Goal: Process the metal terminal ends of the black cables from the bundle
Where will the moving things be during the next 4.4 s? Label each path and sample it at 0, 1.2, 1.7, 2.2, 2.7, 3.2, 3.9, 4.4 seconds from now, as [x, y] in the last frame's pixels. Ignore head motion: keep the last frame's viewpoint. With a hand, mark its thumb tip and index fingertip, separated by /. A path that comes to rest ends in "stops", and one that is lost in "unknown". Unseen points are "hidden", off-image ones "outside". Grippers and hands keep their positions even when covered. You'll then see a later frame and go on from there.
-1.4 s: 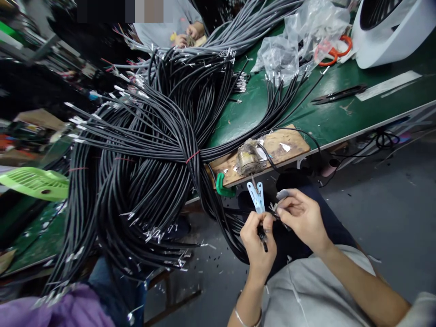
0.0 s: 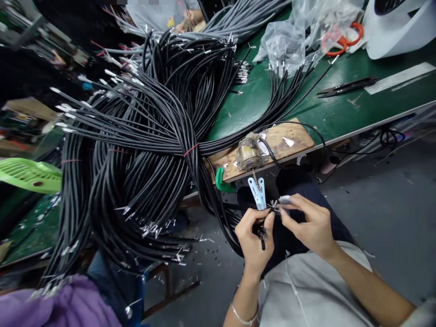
bunch of black cables with stripped ends: [262, 223] [262, 224] [266, 225] [265, 223] [257, 225] [249, 232] [252, 225] [258, 231]
left hand: [272, 215]/[273, 216] [271, 217]/[275, 222] [278, 220]/[280, 225] [276, 224]/[281, 230] [269, 225]/[274, 235] [262, 226]/[260, 229] [262, 224]/[266, 226] [275, 226]/[274, 232]
right hand: [282, 209]/[281, 201] [278, 210]/[275, 214] [283, 208]/[272, 207] [281, 201]/[272, 202] [278, 220]/[279, 234] [251, 186]/[261, 196] [278, 180]/[270, 192] [262, 236]/[258, 229]

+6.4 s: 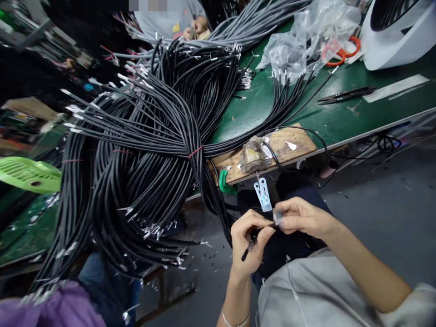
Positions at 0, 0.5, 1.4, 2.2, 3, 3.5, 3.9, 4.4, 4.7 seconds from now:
bunch of black cables with stripped ends: [258, 229] [252, 229] [257, 233] [252, 226] [249, 217] [255, 233] [258, 229] stops
left hand: [274, 227]/[274, 229] [267, 225]/[264, 226] [275, 230]/[276, 228] [265, 219]/[264, 219] [223, 229]/[251, 208] [272, 237]/[271, 228] [270, 230]/[273, 225] [267, 222]/[273, 235] [266, 225]/[269, 250]
right hand: [277, 221]/[279, 225] [259, 180]/[255, 196] [275, 213]/[283, 225] [260, 180]/[260, 197] [267, 223]/[265, 220] [265, 231]/[261, 231] [273, 217]/[272, 225] [273, 212]/[272, 221] [272, 225]/[272, 225]

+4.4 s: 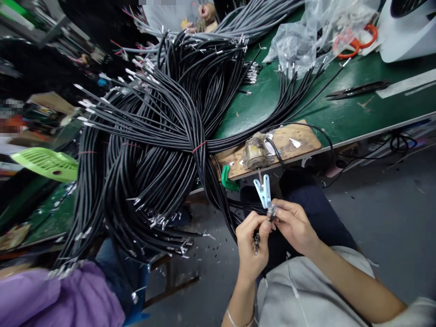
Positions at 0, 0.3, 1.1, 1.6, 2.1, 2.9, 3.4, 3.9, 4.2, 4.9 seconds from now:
bunch of black cables with stripped ends: [259, 225] [258, 226] [257, 224] [253, 218] [256, 220] [262, 220] [262, 221] [263, 222] [265, 223] [258, 222]
left hand: [268, 220]/[273, 232] [266, 222]/[269, 247] [273, 227]/[271, 229] [269, 215]/[269, 216] [272, 219]/[273, 217] [278, 223]/[279, 217] [272, 215]/[275, 221] [273, 218]/[278, 227] [275, 219]/[279, 232] [270, 217]/[274, 228]
right hand: [274, 209]/[273, 218] [272, 223]/[272, 222] [273, 201]/[276, 205] [265, 179]/[256, 193] [280, 204]/[279, 204] [276, 218]/[279, 221] [275, 205]/[273, 208] [275, 210]/[274, 198] [279, 201]/[275, 196] [276, 213]/[278, 216]

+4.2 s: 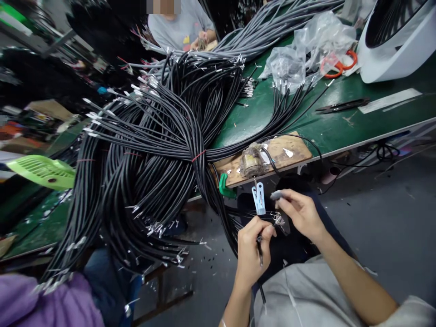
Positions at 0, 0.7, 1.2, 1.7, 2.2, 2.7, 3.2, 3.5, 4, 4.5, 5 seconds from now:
bunch of black cables with stripped ends: [260, 229] [253, 227] [251, 228] [247, 225] [248, 225] [253, 230] [253, 228] [256, 225] [254, 229] stops
left hand: [269, 224]/[274, 237] [265, 222]/[269, 234] [270, 229]/[267, 234] [262, 224]/[258, 227] [265, 224]/[263, 226] [269, 227]/[273, 227] [267, 225]/[269, 223] [265, 222]/[269, 219] [264, 223]/[268, 226] [262, 224]/[266, 238] [268, 229]/[272, 231]
right hand: [273, 207]/[269, 202] [270, 218]/[272, 221] [266, 221]/[275, 221] [255, 183]/[253, 199] [274, 177]/[262, 194] [265, 223]/[264, 224] [274, 217]/[278, 225] [270, 216]/[267, 221] [271, 213]/[267, 223] [268, 224]/[265, 217] [268, 220]/[269, 225]

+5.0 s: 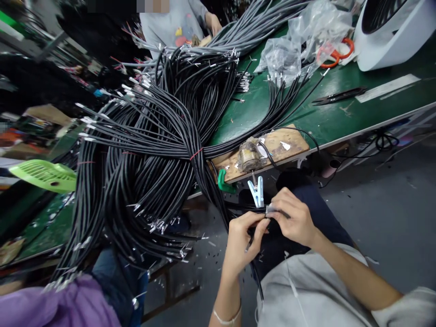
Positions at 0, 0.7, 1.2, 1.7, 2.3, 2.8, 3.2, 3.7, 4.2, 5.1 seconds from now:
bunch of black cables with stripped ends: [253, 223] [255, 221] [260, 222] [259, 221] [255, 221] [253, 221] [249, 218] [251, 225] [250, 219] [241, 217]
left hand: [268, 223]/[272, 224] [267, 222]/[268, 227] [267, 221]/[271, 224] [265, 217]/[268, 221] [264, 218]/[267, 219] [263, 220]/[267, 221] [257, 213]/[259, 217] [264, 225]/[267, 231] [256, 223]/[256, 232] [252, 215]/[247, 219]
right hand: [268, 214]/[269, 218] [280, 202]/[281, 201] [280, 216]/[275, 218] [272, 213]/[274, 208] [272, 210]/[274, 213] [270, 215]/[265, 213] [272, 224]/[274, 237] [265, 223]/[269, 230] [267, 214]/[264, 206] [266, 190]/[261, 200]

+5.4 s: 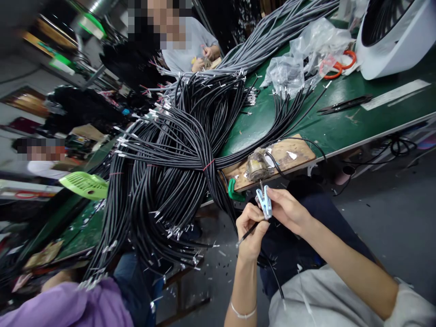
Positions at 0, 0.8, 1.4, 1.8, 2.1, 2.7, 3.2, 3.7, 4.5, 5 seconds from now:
bunch of black cables with stripped ends: [253, 226] [259, 230] [266, 230] [264, 229] [270, 231] [266, 228] [264, 226] [268, 226] [267, 228] [261, 230]
left hand: [267, 221]/[260, 228] [271, 230]/[270, 233] [282, 231]/[283, 227] [277, 231]/[279, 232] [284, 232]/[284, 241] [275, 223]/[278, 227] [277, 224]/[278, 228] [278, 222]/[281, 227] [277, 227]/[279, 227] [271, 227]/[276, 247]
right hand: [266, 188]/[262, 202] [288, 196]/[281, 201] [281, 222]/[280, 226] [278, 223]/[278, 221] [279, 213]/[291, 228] [278, 213]/[278, 218] [286, 213]/[286, 211] [288, 215]/[286, 212] [280, 218]/[283, 221] [279, 228]/[273, 220]

